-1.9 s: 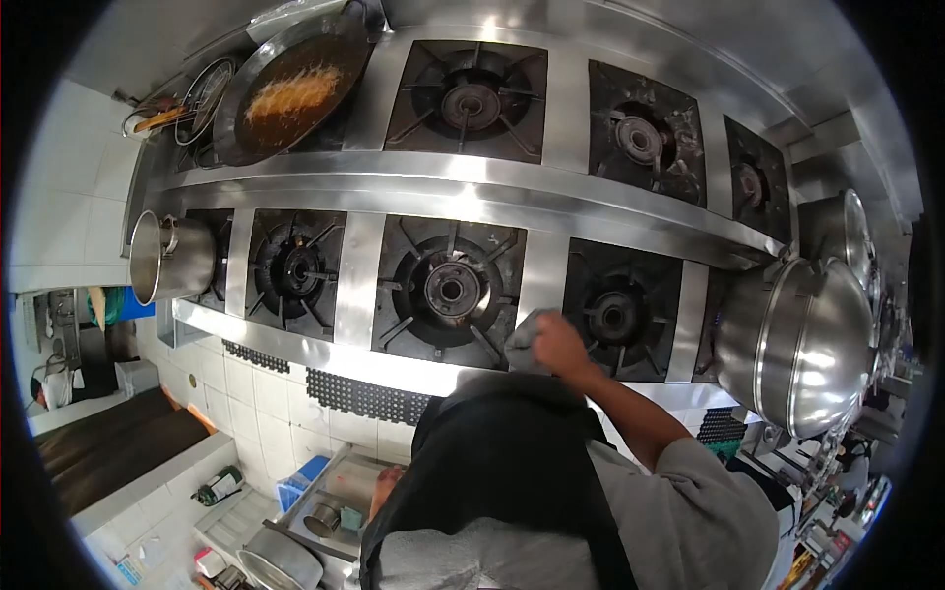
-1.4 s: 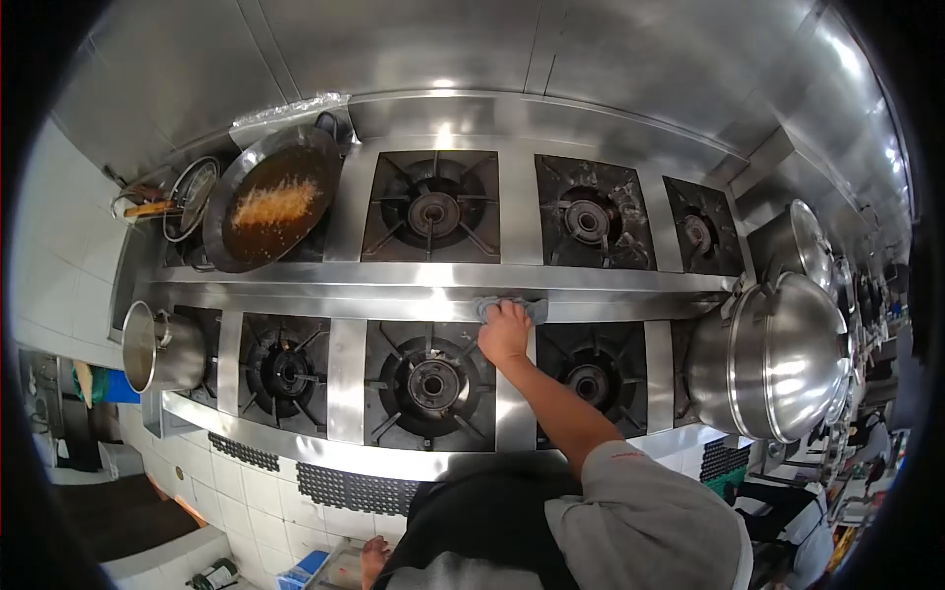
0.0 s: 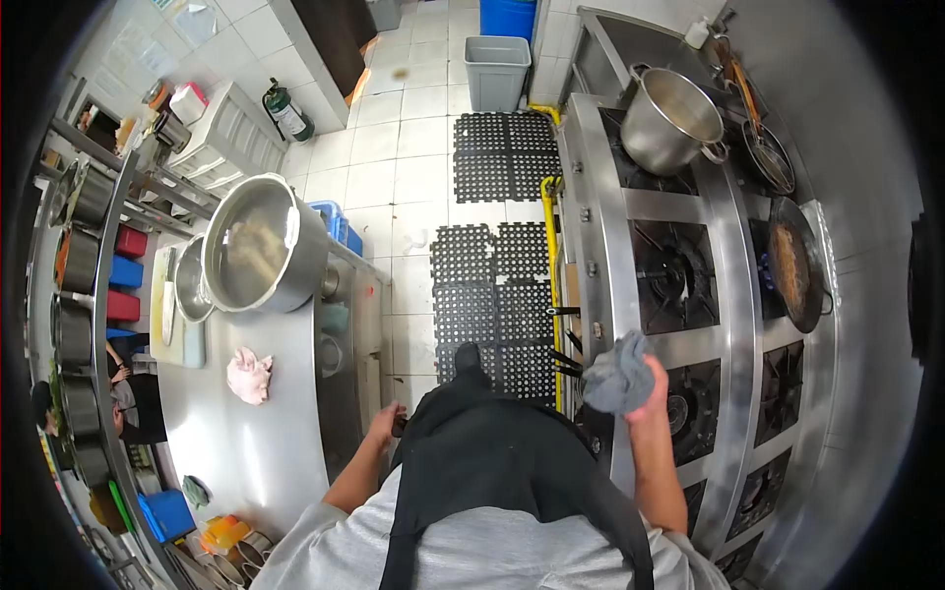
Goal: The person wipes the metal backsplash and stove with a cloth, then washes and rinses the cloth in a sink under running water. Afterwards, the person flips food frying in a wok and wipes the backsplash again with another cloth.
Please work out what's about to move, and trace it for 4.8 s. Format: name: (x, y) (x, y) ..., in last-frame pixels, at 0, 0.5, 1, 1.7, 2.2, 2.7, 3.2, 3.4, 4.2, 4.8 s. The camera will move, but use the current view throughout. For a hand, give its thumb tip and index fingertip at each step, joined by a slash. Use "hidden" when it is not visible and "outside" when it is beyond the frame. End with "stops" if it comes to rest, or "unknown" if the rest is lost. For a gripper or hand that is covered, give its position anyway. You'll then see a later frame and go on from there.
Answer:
grey cleaning cloth: (617, 376) (620, 256) (532, 95) (562, 32) (598, 23) (642, 16) (670, 25) (698, 57) (739, 98) (741, 126)
left hand: (396, 400)/(406, 407) (387, 363)/(388, 363) (408, 306)/(409, 313) (392, 167)/(398, 179) (477, 26)/(473, 38) (584, 30)/(577, 40) (622, 33)/(616, 41) (623, 31)/(620, 39) (642, 47)/(639, 54) (708, 67)/(705, 78)
right hand: (646, 353)/(620, 344) (616, 218)/(605, 212) (538, 106)/(539, 82) (573, 18)/(564, 21) (604, 21)/(603, 23) (643, 14)/(645, 18) (676, 27)/(679, 32) (711, 62)/(709, 62) (738, 95)/(746, 104) (729, 119)/(732, 126)

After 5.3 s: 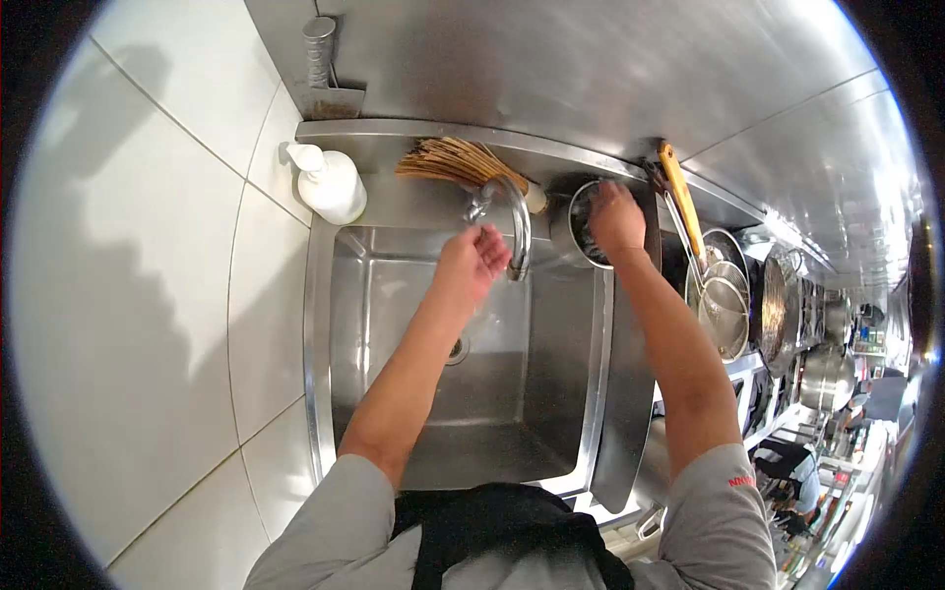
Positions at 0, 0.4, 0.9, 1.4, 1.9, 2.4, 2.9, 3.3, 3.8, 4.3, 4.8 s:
grey cleaning cloth: (591, 232) (554, 287) (472, 337) (478, 295) (470, 311) (490, 303) (498, 307) (465, 309) (479, 308) (494, 306) (525, 308)
left hand: (471, 223)/(487, 227) (524, 298)/(520, 256) (443, 319)/(435, 300) (374, 279)/(376, 270) (481, 284)/(495, 282) (485, 258)/(499, 271) (458, 344)/(453, 330) (467, 277)/(481, 274) (475, 278)/(495, 276) (492, 261)/(507, 275) (436, 332)/(436, 319)
right hand: (593, 196)/(597, 193) (584, 282)/(590, 275) (525, 344)/(534, 319) (583, 279)/(571, 268) (455, 304)/(467, 307) (492, 296)/(509, 271) (535, 292)/(544, 307) (470, 307)/(479, 311) (468, 287)/(480, 288) (497, 294)/(518, 299) (589, 263)/(590, 276)

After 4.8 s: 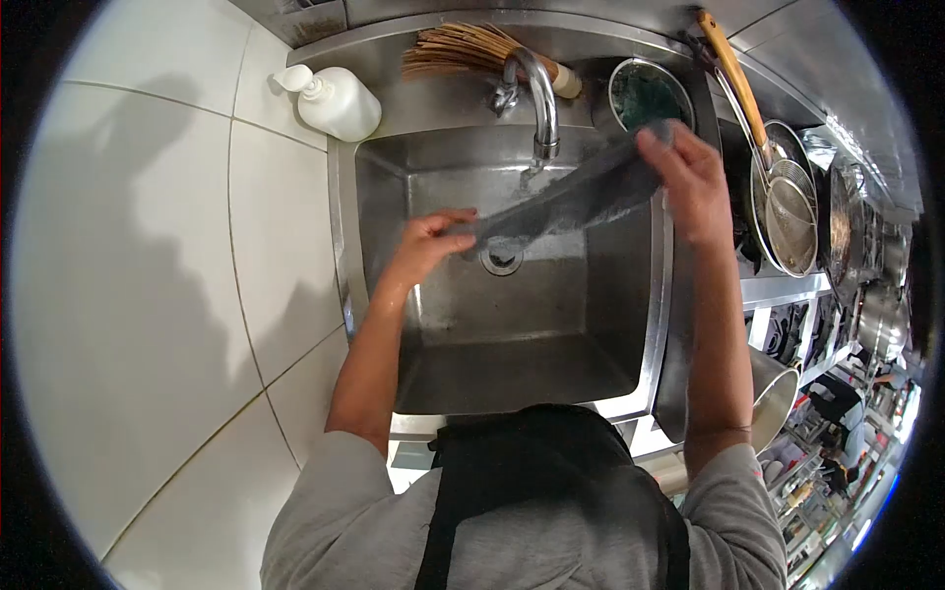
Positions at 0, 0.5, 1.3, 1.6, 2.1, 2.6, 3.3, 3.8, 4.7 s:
grey cleaning cloth: (569, 199) (557, 198) (540, 196) (554, 208) hidden hidden (485, 177) (508, 195) (520, 198)
left hand: (472, 237)/(472, 223) (513, 164)/(541, 170) (541, 192)/(530, 170) (501, 251)/(497, 235) (503, 169)/(529, 176) (511, 164)/(540, 178) (440, 124)/(468, 127) (490, 182)/(513, 189) (454, 192)/(454, 192)
right hand: (637, 138)/(639, 155) (506, 178)/(521, 179) (531, 196)/(541, 182) (585, 175)/(587, 172) (494, 209)/(505, 203) (513, 190)/(525, 192) (540, 219)/(551, 204) (487, 217)/(505, 215) (564, 212)/(570, 201)

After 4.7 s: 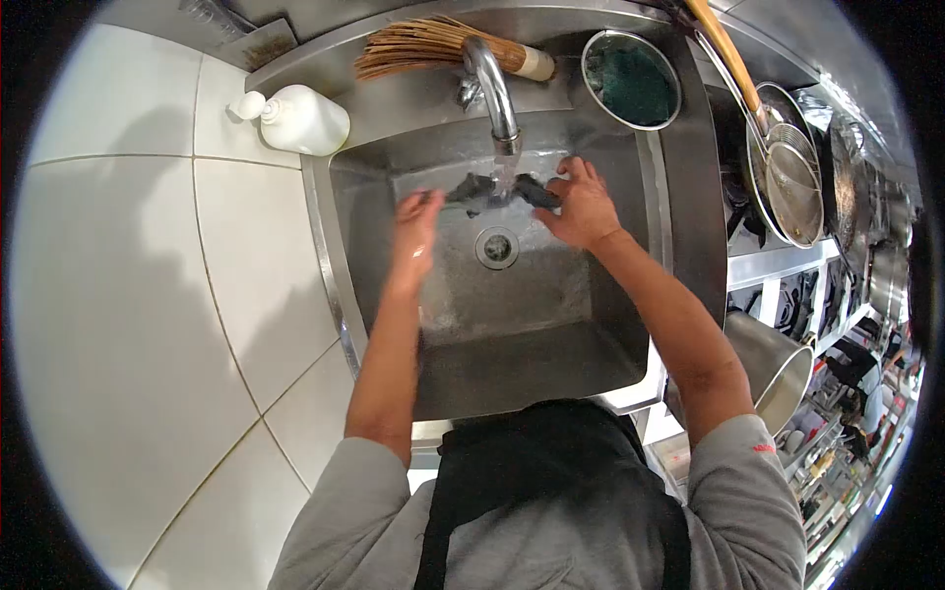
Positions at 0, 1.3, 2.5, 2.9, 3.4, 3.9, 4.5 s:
grey cleaning cloth: (502, 192) (543, 217) hidden hidden (490, 190) (521, 226) (522, 213)
left hand: (433, 193)/(435, 193) (472, 182)/(502, 183) (478, 187)/(500, 185) (495, 179)/(521, 188) (416, 189)/(410, 185) (433, 169)/(478, 156) (508, 157)/(529, 166)
right hand: (549, 202)/(555, 190) (471, 208)/(480, 206) (472, 207)/(493, 217) (483, 199)/(497, 200) (569, 207)/(568, 193) (531, 173)/(529, 160) (500, 166)/(514, 172)

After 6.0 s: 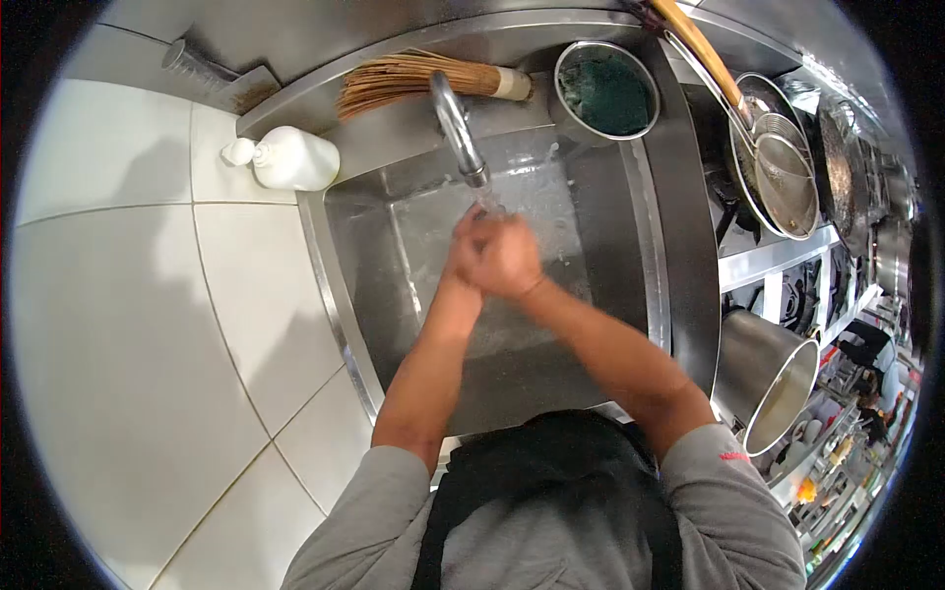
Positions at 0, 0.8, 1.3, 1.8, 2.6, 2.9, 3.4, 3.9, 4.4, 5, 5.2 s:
grey cleaning cloth: (487, 224) (487, 241) (538, 217) (516, 225) (497, 226) (501, 203) (487, 224) (513, 201) (496, 228) (503, 214) (505, 209)
left hand: (471, 207)/(495, 209) (357, 241)/(373, 238) (462, 184)/(486, 184) (504, 145)/(525, 156) (470, 194)/(493, 184) (489, 193)/(510, 196) (477, 202)/(507, 203) (530, 206)/(515, 182) (476, 181)/(490, 183) (477, 197)/(498, 194) (475, 191)/(499, 186)
right hand: (464, 243)/(481, 243) (606, 217)/(609, 203) (462, 215)/(476, 191) (511, 156)/(501, 169) (442, 294)/(457, 278) (486, 215)/(498, 217) (476, 232)/(483, 228) (516, 197)/(485, 198) (495, 196)/(501, 205) (469, 208)/(489, 211) (467, 215)/(480, 209)

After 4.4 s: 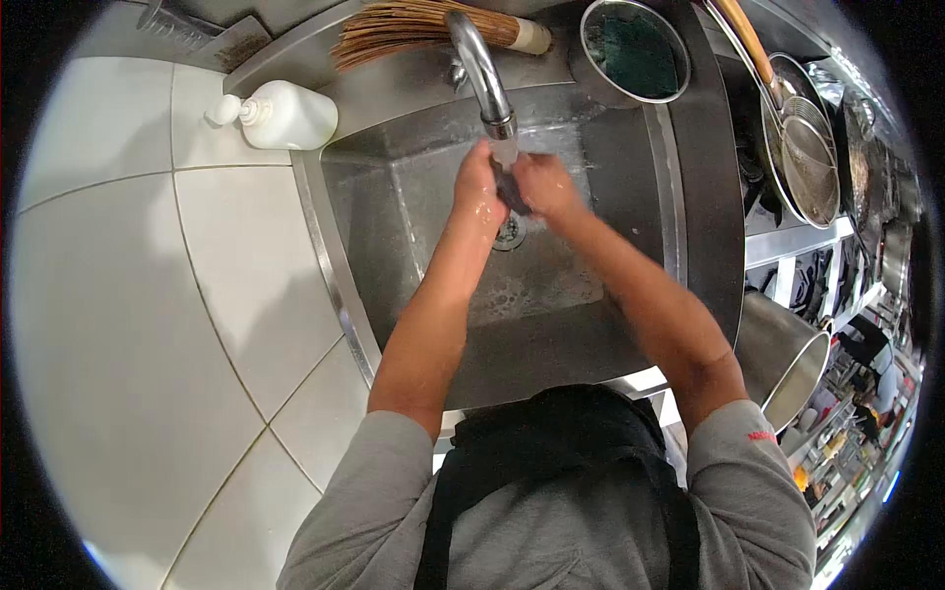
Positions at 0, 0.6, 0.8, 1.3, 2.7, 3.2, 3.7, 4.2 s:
grey cleaning cloth: (509, 189) (517, 174) (520, 169) (527, 156) (513, 191) (533, 212) (517, 186) (531, 199)
left hand: (488, 138)/(503, 140) (489, 155)/(512, 153) (487, 148)/(514, 145) (493, 155)/(509, 161) (488, 198)/(498, 182) (510, 216)/(489, 185) (531, 205)/(515, 205) (522, 211)/(514, 200)
right hand: (509, 154)/(514, 165) (482, 166)/(503, 170) (479, 174)/(492, 168) (469, 177)/(482, 190) (556, 133)/(551, 148) (542, 184)/(545, 181) (547, 168)/(539, 157) (546, 211)/(550, 200)

